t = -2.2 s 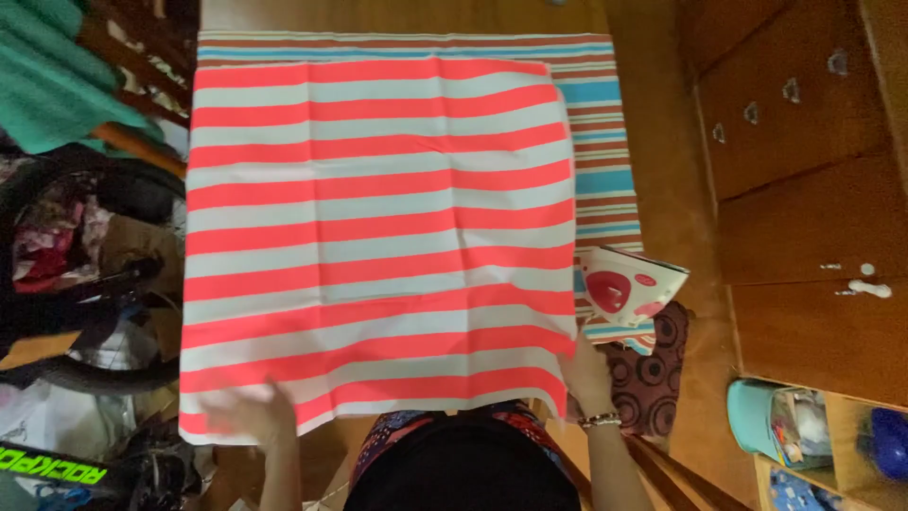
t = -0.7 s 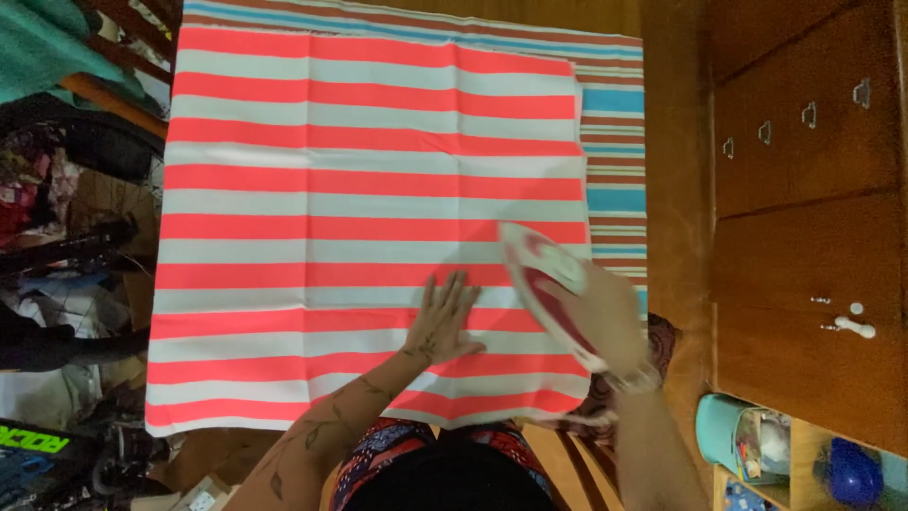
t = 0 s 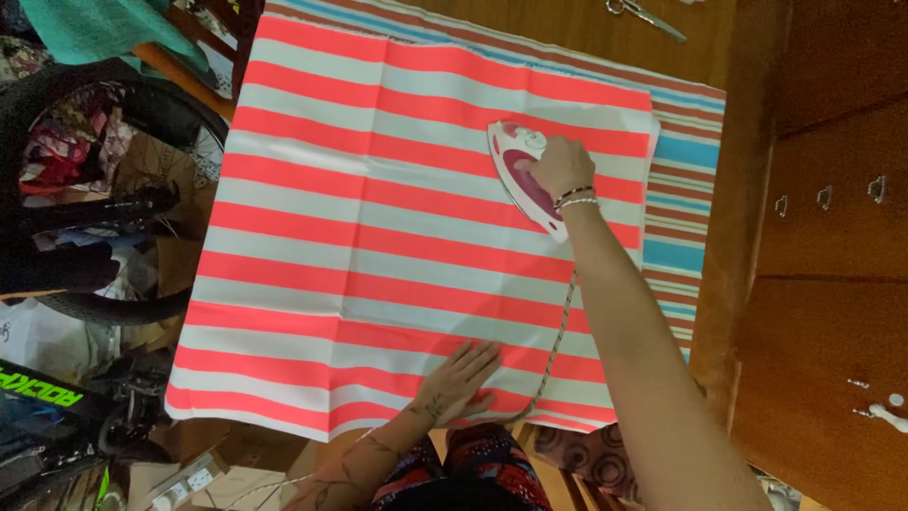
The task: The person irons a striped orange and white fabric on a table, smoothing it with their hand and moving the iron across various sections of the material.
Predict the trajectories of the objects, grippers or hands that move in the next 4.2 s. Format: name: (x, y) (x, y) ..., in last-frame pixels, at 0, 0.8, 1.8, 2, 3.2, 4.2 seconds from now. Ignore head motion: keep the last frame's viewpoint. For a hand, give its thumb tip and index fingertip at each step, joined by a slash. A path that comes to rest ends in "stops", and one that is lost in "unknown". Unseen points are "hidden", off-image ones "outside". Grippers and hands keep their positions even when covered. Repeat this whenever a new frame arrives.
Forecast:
white and maroon clothes iron: (531, 177) (553, 174) (517, 178) (513, 194) (527, 119) (527, 128)
left hand: (496, 396)/(504, 359) (479, 390)/(507, 362) (446, 393)/(486, 374) (465, 364)/(480, 362) (428, 216)/(415, 166) (417, 188)/(402, 137)
right hand: (517, 168)/(542, 158) (537, 158)/(570, 159) (501, 174)/(530, 174) (500, 193)/(531, 196) (515, 93)/(540, 98) (519, 97)/(539, 107)

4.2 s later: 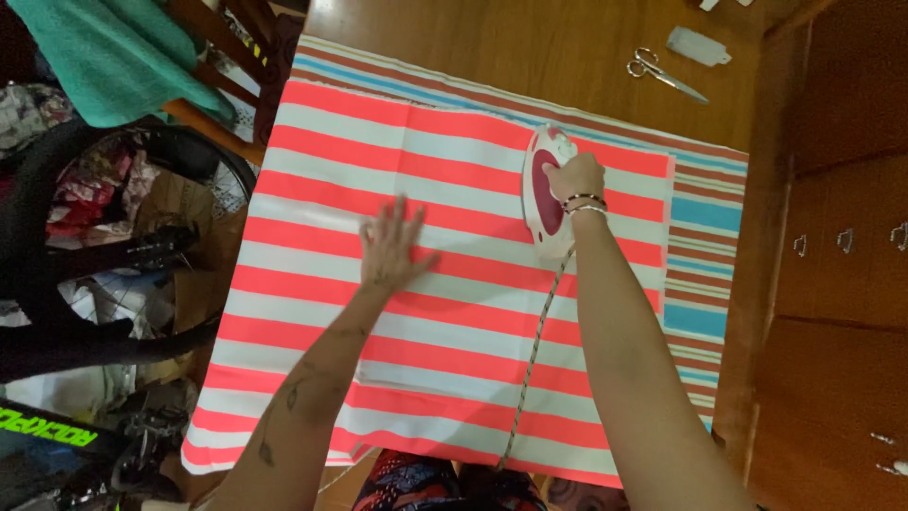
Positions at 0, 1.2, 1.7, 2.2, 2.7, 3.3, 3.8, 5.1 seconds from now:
white and maroon clothes iron: (549, 194) (400, 211) (415, 167) (425, 264) (581, 305) (594, 335) (538, 274) (540, 284)
left hand: (439, 254)/(425, 206) (357, 244)/(346, 216) (355, 245)/(345, 217) (358, 245)/(348, 214) (361, 246)/(348, 215) (485, 273)/(481, 235) stops
right hand: (542, 168)/(562, 175) (384, 178)/(393, 198) (388, 125)/(408, 150) (405, 236)/(425, 248) (586, 275)/(595, 291) (583, 318)/(593, 317) (529, 240)/(532, 273) (528, 258)/(531, 286)

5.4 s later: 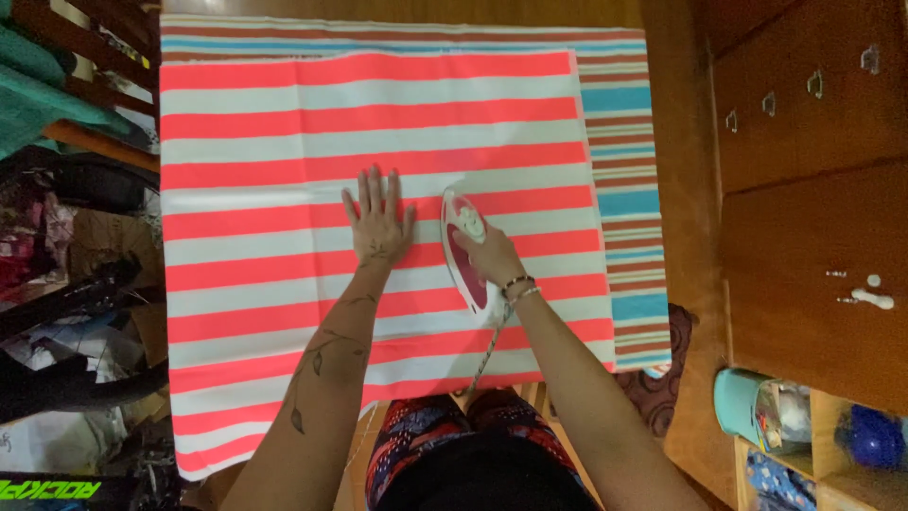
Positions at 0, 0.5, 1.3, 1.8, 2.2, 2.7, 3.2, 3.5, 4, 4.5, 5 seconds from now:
white and maroon clothes iron: (472, 255) (554, 319) (469, 337) (456, 333) (449, 351) (463, 353) (455, 351) (420, 361) (407, 364) (410, 366) (414, 358)
left hand: (414, 205)/(395, 170) (413, 214)/(396, 174) (410, 365)/(380, 346) (373, 364)/(371, 350) (357, 358)/(348, 336) (375, 376)/(345, 340) (380, 401)/(338, 349) (379, 400)/(331, 347) stops
right hand: (448, 239)/(464, 241) (538, 300)/(553, 303) (448, 360)/(453, 320) (438, 356)/(451, 327) (434, 378)/(453, 348) (448, 381)/(463, 352) (438, 368)/(463, 341) (405, 381)/(428, 356) (396, 386)/(419, 358) (438, 384)/(428, 341) (436, 373)/(442, 345)

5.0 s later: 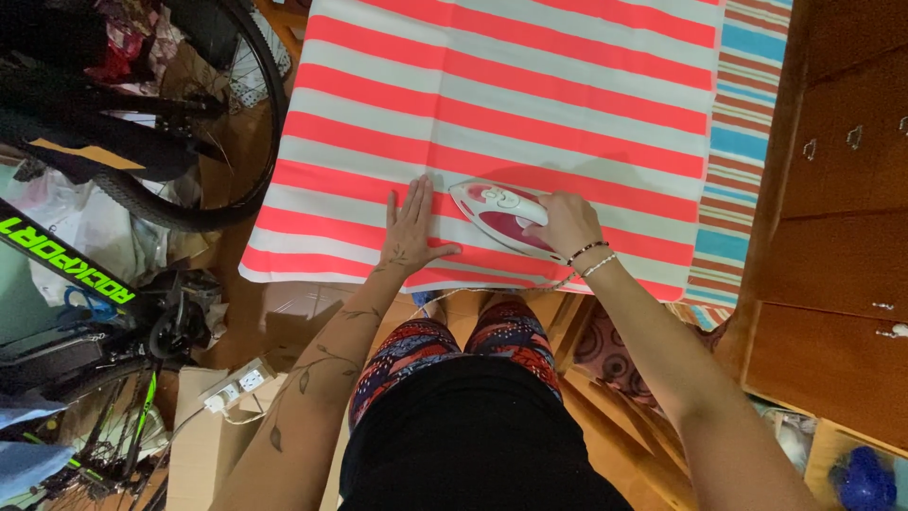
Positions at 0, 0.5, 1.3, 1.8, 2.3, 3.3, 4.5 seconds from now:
white and maroon clothes iron: (508, 217) (509, 220) (507, 218) (504, 215) (515, 195) (649, 229) (631, 210)
left hand: (464, 253)/(433, 184) (464, 252)/(432, 184) (463, 251)/(432, 184) (463, 252)/(432, 184) (459, 255)/(430, 186) (462, 254)/(431, 182) (546, 219)/(535, 181)
right hand: (527, 234)/(537, 212) (522, 233)/(535, 209) (524, 236)/(530, 203) (494, 228)/(510, 195) (490, 204)/(523, 194) (628, 219)/(666, 230) (590, 186)/(597, 196)

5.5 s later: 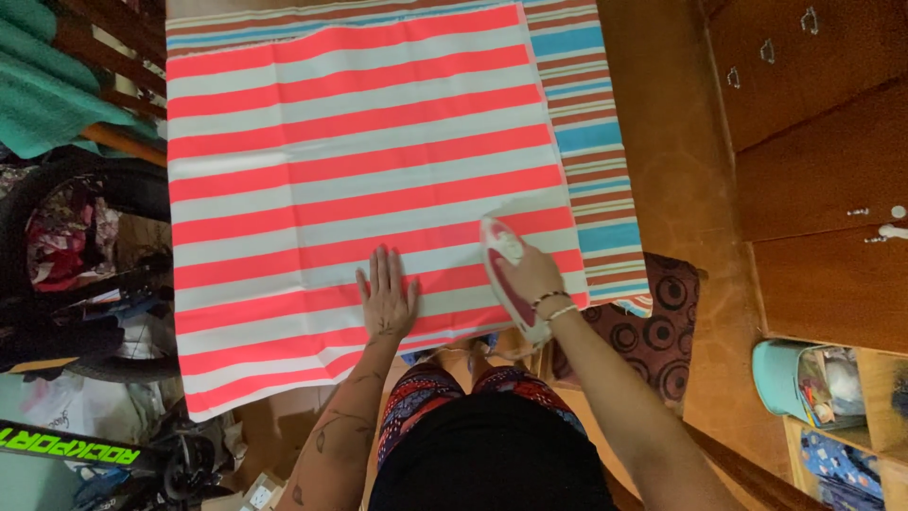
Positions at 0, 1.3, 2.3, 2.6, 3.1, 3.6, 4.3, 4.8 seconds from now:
white and maroon clothes iron: (515, 278) (612, 261) (590, 280) (590, 280) (590, 280) (590, 280) (597, 261) (424, 285)
orange and white striped fabric: (369, 194) (366, 216) (352, 218) (348, 195) (260, 131) (343, 160) (348, 171) (337, 175)
left hand: (417, 281)/(394, 251) (313, 371)/(326, 372) (198, 421)/(226, 380) (165, 393)/(192, 364) outside (246, 314)/(260, 305) (252, 309)/(268, 317) (258, 315)/(268, 316)
right hand: (489, 262)/(507, 256) (611, 240)/(649, 224) (513, 268)/(500, 268) (498, 219)/(489, 214) (629, 101)/(610, 29) (573, 185)/(610, 201) (604, 240)/(652, 232) (420, 294)/(453, 265)

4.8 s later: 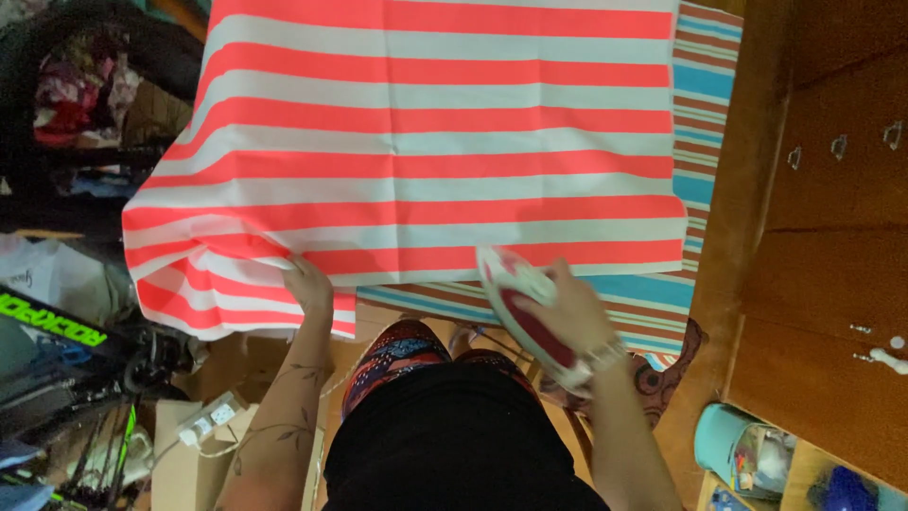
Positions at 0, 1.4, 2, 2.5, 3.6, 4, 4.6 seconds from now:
white and maroon clothes iron: (533, 315) (351, 247) (355, 252) (349, 226) (345, 170) (346, 140) (350, 117)
left hand: (296, 256)/(302, 258) (340, 271)/(349, 261) (346, 219)/(348, 190) (347, 222)/(349, 191) (346, 152)/(353, 119) (346, 147)/(346, 112) (345, 143)/(345, 108)
right hand: (502, 308)/(537, 285) (363, 216)/(390, 188) (366, 219)/(394, 191) (359, 194)/(390, 168) (357, 146)/(388, 120) (361, 122)/(389, 95) (362, 105)/(390, 76)

